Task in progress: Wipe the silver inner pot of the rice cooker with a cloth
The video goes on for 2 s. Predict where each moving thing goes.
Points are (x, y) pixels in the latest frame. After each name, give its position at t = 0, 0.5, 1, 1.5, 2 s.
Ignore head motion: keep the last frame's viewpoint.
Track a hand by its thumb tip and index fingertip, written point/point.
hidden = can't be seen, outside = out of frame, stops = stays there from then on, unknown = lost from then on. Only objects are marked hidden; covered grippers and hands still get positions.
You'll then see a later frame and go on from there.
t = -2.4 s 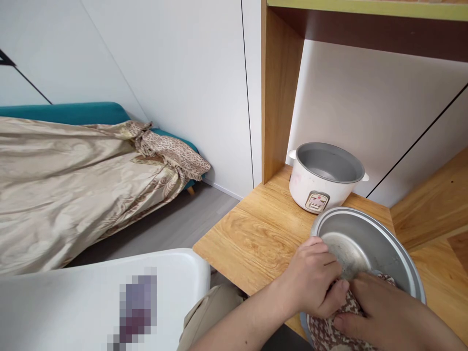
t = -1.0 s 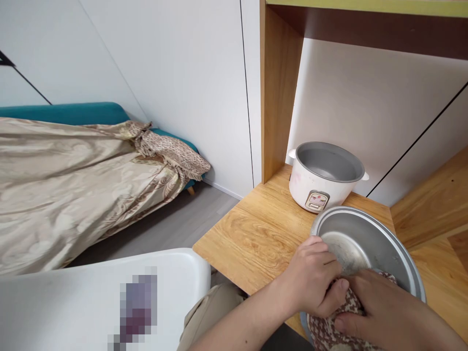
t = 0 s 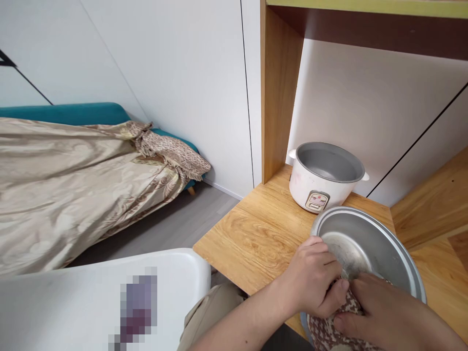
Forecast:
right hand: (337, 315)/(352, 323) (337, 316)/(346, 317) (337, 310)/(346, 322) (337, 315)/(349, 323) (337, 312)/(343, 315)

